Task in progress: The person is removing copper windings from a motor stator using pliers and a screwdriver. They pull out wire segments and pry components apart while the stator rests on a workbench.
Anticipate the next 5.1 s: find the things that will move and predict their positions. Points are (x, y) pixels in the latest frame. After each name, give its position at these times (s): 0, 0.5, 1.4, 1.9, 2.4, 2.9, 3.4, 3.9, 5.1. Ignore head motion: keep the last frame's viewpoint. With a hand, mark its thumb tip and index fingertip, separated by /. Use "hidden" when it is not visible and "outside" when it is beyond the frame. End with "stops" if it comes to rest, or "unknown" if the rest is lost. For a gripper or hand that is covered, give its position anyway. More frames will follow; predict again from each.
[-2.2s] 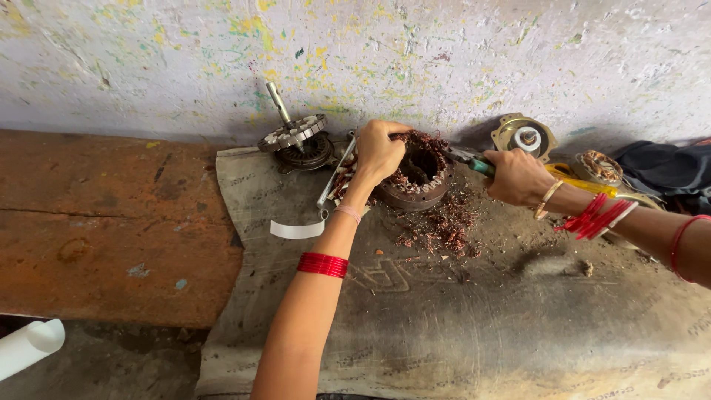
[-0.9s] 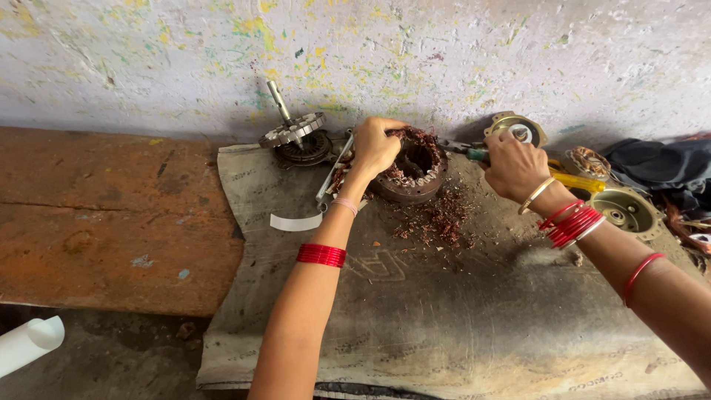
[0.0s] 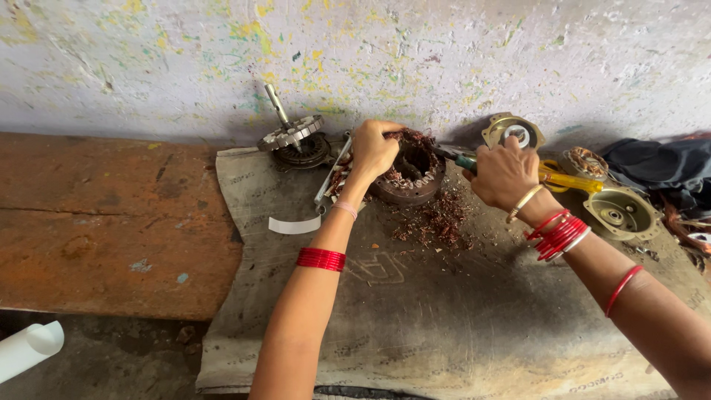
green-handled pliers: (462, 160) (465, 161) (469, 157) (491, 186) (472, 157) (467, 153) (463, 159) (465, 163) (474, 162)
right hand: (467, 174)/(491, 177) (482, 176)/(487, 173) (481, 193)/(483, 193) (494, 196)/(509, 193) (494, 167)/(498, 158) (492, 163)/(493, 152) (494, 179)/(494, 166) (489, 181)/(479, 177) (502, 172)/(507, 172)

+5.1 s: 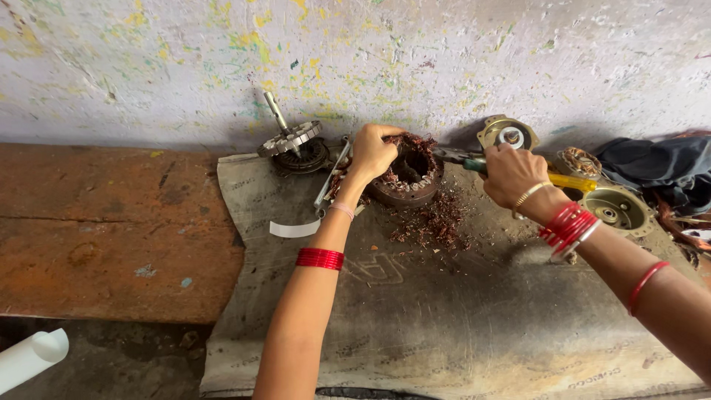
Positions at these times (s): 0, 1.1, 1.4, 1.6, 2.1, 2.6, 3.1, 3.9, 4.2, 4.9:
green-handled pliers: (469, 163) (448, 165) (455, 166) (459, 165) (464, 156) (465, 153) (465, 159) (463, 160) (463, 164) (468, 157)
right hand: (497, 173)/(502, 172) (463, 181)/(488, 166) (481, 185)/(485, 172) (484, 184)/(484, 174) (491, 180)/(480, 177) (490, 179)/(480, 179) (489, 174)/(488, 176) (493, 172)/(485, 168) (484, 185)/(485, 178) (488, 178)/(476, 175)

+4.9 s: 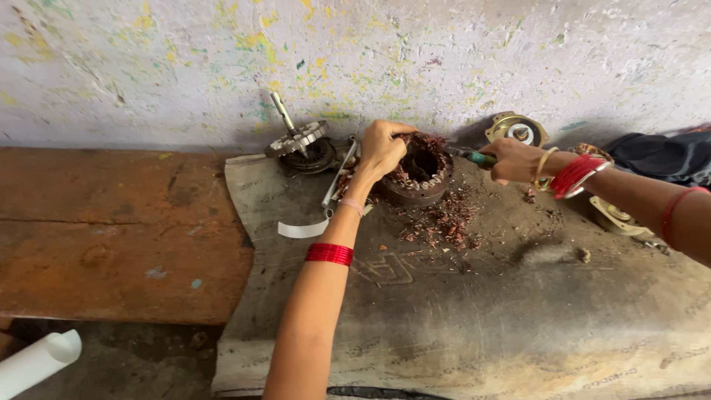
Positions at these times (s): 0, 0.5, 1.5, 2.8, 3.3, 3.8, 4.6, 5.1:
green-handled pliers: (477, 157) (480, 168) (483, 163) (471, 168) (471, 169) (471, 170) (479, 169) (478, 173)
left hand: (396, 144)/(414, 135) (399, 152)/(420, 137) (397, 153)/(418, 137) (392, 152)/(406, 135) (395, 152)/(407, 133) (396, 151)/(408, 133) (459, 186)/(421, 121) (447, 194)/(420, 129)
right hand: (497, 177)/(485, 174) (500, 195)/(484, 185) (489, 178)/(497, 153) (467, 179)/(479, 166) (468, 180)/(480, 167) (471, 180)/(481, 167) (486, 182)/(488, 163) (476, 182)/(485, 168)

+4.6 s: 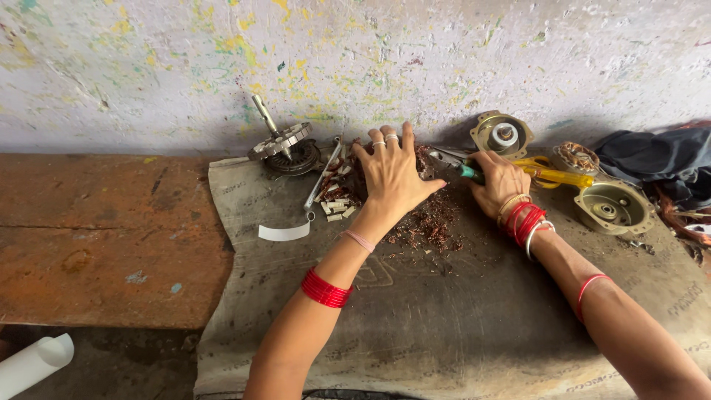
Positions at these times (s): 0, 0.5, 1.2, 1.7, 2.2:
left hand: (442, 186)/(402, 121) (431, 194)/(401, 128) (430, 195)/(403, 132) (431, 197)/(403, 131) (425, 201)/(406, 134)

